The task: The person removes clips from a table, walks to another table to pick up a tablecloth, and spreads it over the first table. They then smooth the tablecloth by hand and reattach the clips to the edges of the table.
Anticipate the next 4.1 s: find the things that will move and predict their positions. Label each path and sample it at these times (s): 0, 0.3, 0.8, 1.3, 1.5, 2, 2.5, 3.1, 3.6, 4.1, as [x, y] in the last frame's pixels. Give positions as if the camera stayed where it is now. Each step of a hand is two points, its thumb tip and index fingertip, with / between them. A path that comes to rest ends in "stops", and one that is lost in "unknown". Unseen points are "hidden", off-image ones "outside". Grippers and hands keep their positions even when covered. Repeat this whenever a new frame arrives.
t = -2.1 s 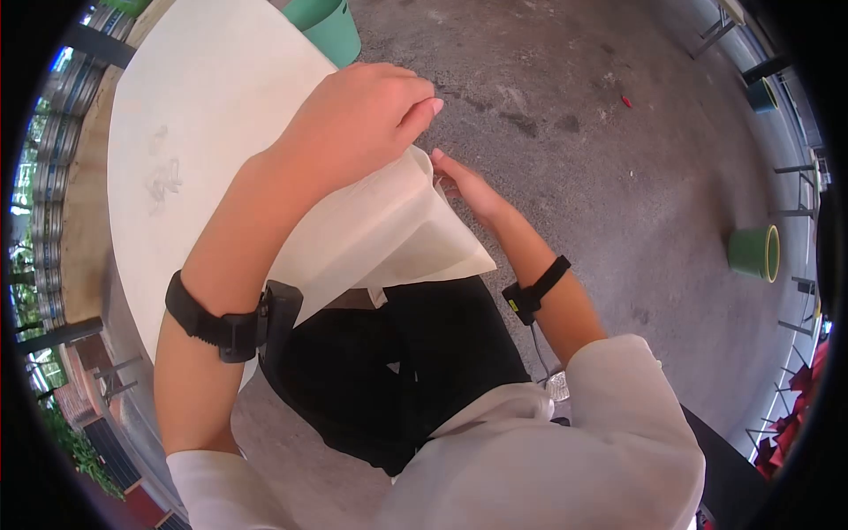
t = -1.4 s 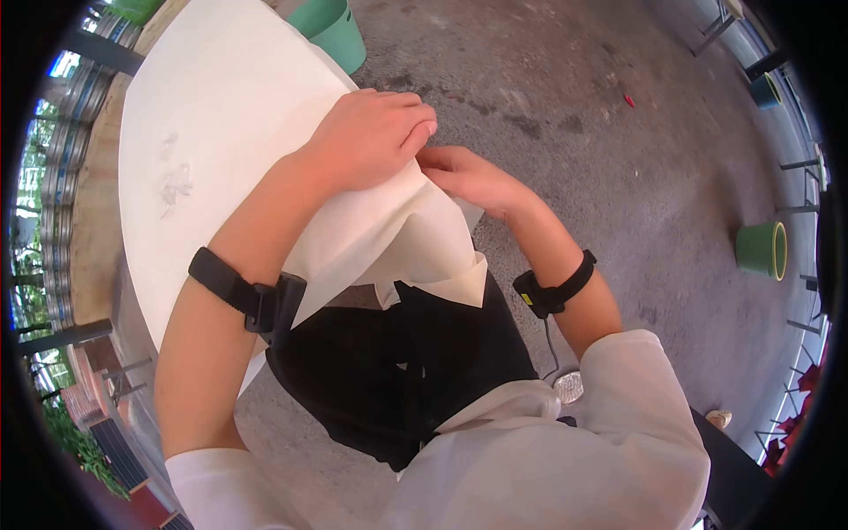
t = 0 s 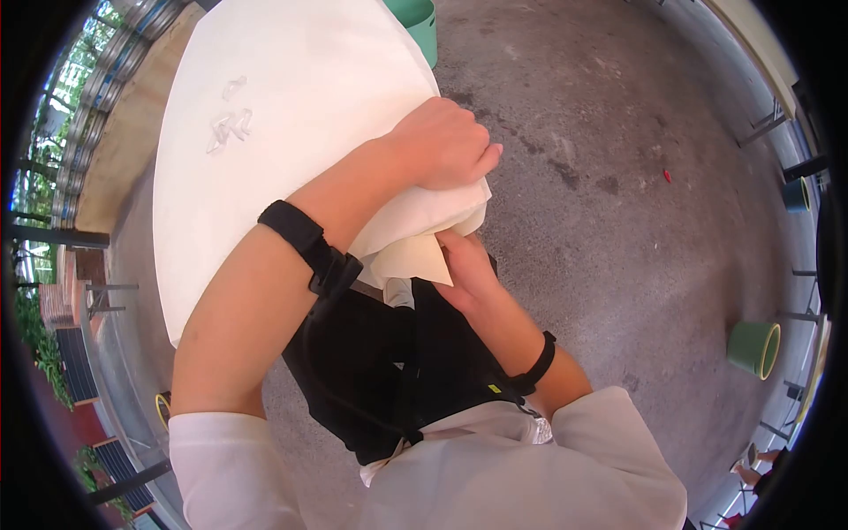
white tablecloth: [298, 126] [278, 121] [257, 123] [274, 121] [275, 120] [281, 126] [276, 131] [280, 138] [282, 140] [267, 151]
right hand: [431, 222]/[423, 203] [420, 258]/[411, 213] [434, 203]/[412, 188] [463, 251]/[433, 220] [484, 248]/[430, 206] [448, 235]/[416, 185] [455, 250]/[416, 195] [460, 290]/[424, 233] [496, 256]/[441, 215] [441, 238]/[420, 186]

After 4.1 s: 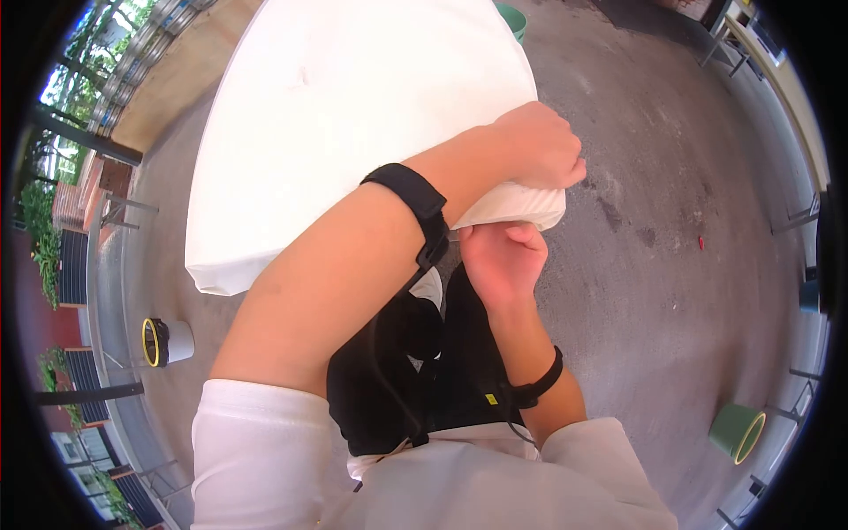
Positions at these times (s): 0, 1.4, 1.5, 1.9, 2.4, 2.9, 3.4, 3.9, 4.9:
white tablecloth: [364, 99] [349, 98] [350, 100] [349, 97] [350, 89] [369, 100] [371, 77] stops
clear plastic tablecloth clip: hidden hidden hidden hidden hidden [344, 71] [489, 314] [502, 251] [501, 237]
left hand: [580, 165]/[538, 163] [573, 166]/[544, 167] [574, 166]/[545, 167] [583, 167]/[541, 165] [442, 46]/[437, 47] [338, 75]/[330, 74] [456, 324]/[469, 316] [498, 274]/[498, 243] [493, 235]/[496, 227]
right hand: [515, 232]/[506, 178] [516, 201]/[494, 162] [511, 199]/[494, 160] [506, 199]/[492, 159] [506, 203]/[493, 164] [503, 197]/[489, 160] [504, 286]/[487, 305] [501, 266]/[502, 269] [495, 250]/[495, 250]

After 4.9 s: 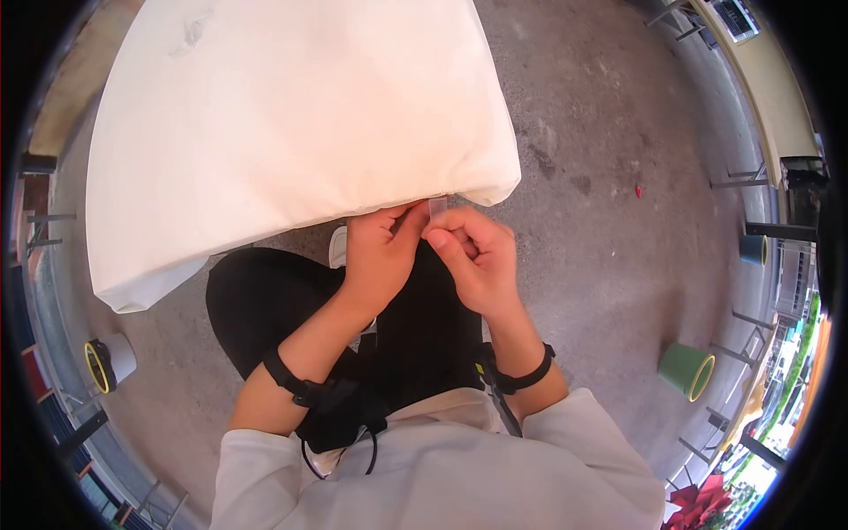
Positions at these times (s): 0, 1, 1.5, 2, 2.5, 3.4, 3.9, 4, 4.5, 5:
clear plastic tablecloth clip: [437, 212] [464, 167] [475, 154] [481, 160] [489, 167] [513, 179] [521, 177] [518, 178] [511, 177] [428, 200]
left hand: [425, 208]/[429, 197] [435, 211]/[428, 170] [419, 223]/[411, 165] [398, 166]/[399, 138] [407, 157]/[404, 131] [414, 180]/[421, 136] [415, 200]/[410, 138] [414, 199]/[412, 140] [417, 193]/[421, 142] [310, 280]/[336, 243]
right hand: [432, 231]/[432, 230] [460, 232]/[437, 193] [462, 212]/[432, 172] [451, 213]/[434, 174] [457, 213]/[442, 175] [459, 212]/[445, 170] [456, 209]/[449, 167] [456, 212]/[448, 167] [453, 211]/[447, 170] [423, 251]/[456, 208]

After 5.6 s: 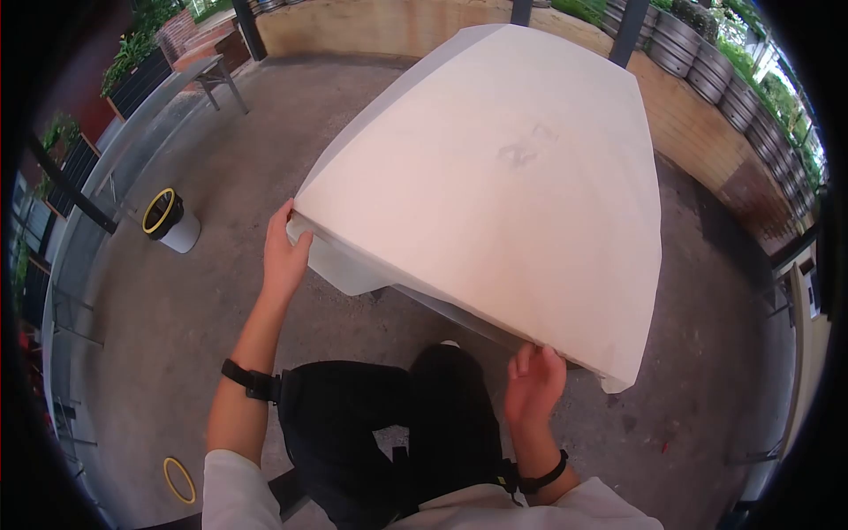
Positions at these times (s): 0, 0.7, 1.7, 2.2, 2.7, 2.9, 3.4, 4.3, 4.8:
white tablecloth: [504, 185] [534, 198] [525, 204] [526, 203] stops
left hand: [304, 234]/[291, 205] [349, 273]/[348, 262] [340, 250]/[358, 253] [349, 241]/[362, 237] [346, 266]/[356, 243] [362, 274]/[359, 246] [367, 270]/[357, 248] [370, 268]/[358, 249] [346, 254]/[356, 251]
right hand: [550, 348]/[544, 340] [610, 362]/[601, 350] [372, 292]/[370, 276] [377, 290]/[374, 273] [382, 280]/[380, 268] [378, 288]/[383, 268] [411, 322]/[408, 315] [373, 275]/[381, 255] [388, 266]/[384, 254]

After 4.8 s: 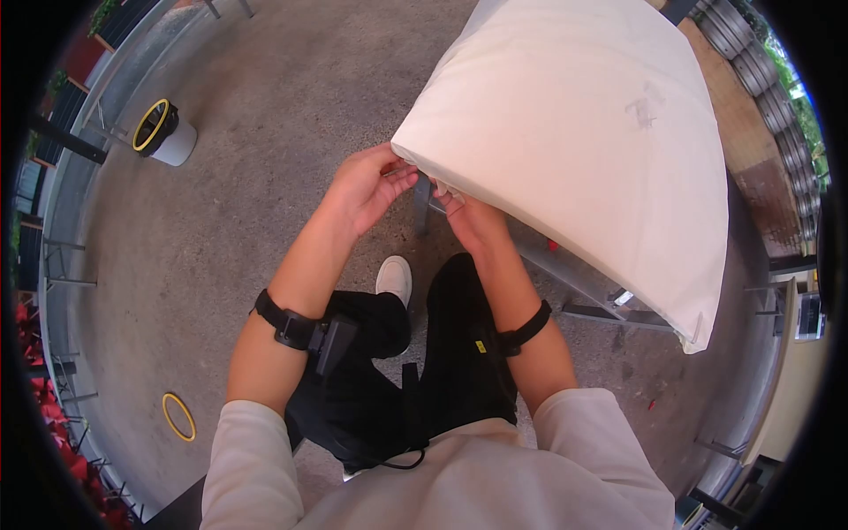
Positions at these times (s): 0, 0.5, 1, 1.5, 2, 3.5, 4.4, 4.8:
white tablecloth: [583, 122] [584, 127] [584, 137] [607, 121] [614, 109] [657, 135] [651, 132] [659, 135]
left hand: [399, 148]/[412, 146] [399, 149]/[410, 139] [380, 162]/[389, 154] [434, 167]/[449, 164] [444, 152]/[455, 145] [451, 135]/[475, 124] [454, 137]/[471, 130] [434, 134]/[458, 136]
right hand: [453, 167]/[447, 153] [515, 147]/[491, 132] [526, 152]/[492, 133] [552, 162]/[520, 137] [560, 196]/[535, 171] [566, 231]/[578, 200] [642, 273]/[637, 239] [604, 273]/[598, 243]

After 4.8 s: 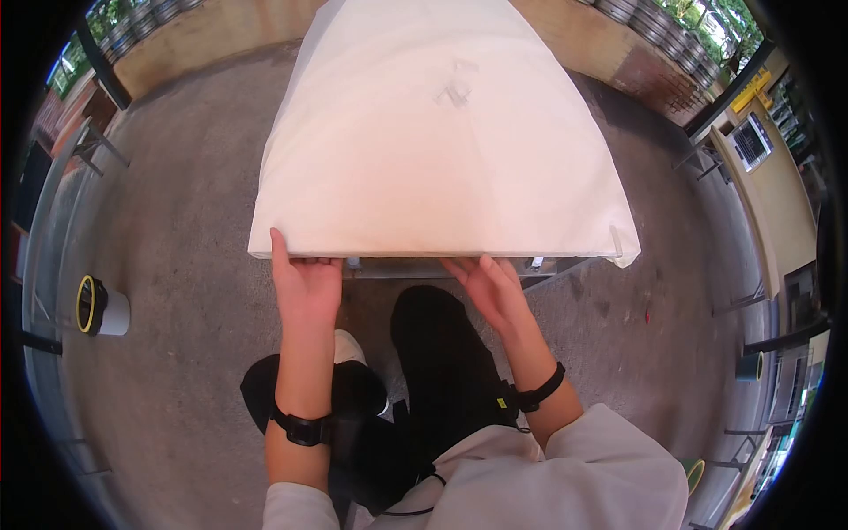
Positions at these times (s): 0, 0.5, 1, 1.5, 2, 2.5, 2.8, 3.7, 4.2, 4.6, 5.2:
white tablecloth: [435, 119] [422, 121] [414, 121] [414, 123] [416, 124] [410, 142] stops
clear plastic tablecloth clip: hidden hidden [465, 97] [479, 109] [442, 266] [319, 291] [304, 289] [300, 269] [301, 252] [292, 249] [299, 241]
left hand: [274, 230]/[299, 217] [265, 222]/[293, 195] [270, 230]/[299, 206] [272, 225]/[300, 202] [277, 223]/[305, 200] [287, 280]/[306, 262] [299, 291]/[301, 275] [297, 270]/[304, 266] [298, 258]/[306, 254] [275, 253]/[295, 254] [276, 229]/[298, 224]
right hand: [474, 258]/[460, 235] [504, 157]/[501, 152] [490, 113]/[476, 105] [492, 114]/[477, 108] [456, 283]/[450, 261] [322, 287]/[321, 279] [305, 287]/[305, 282] [297, 286]/[297, 288] [297, 274]/[293, 272] [297, 269]/[291, 259] [379, 290]/[372, 295]

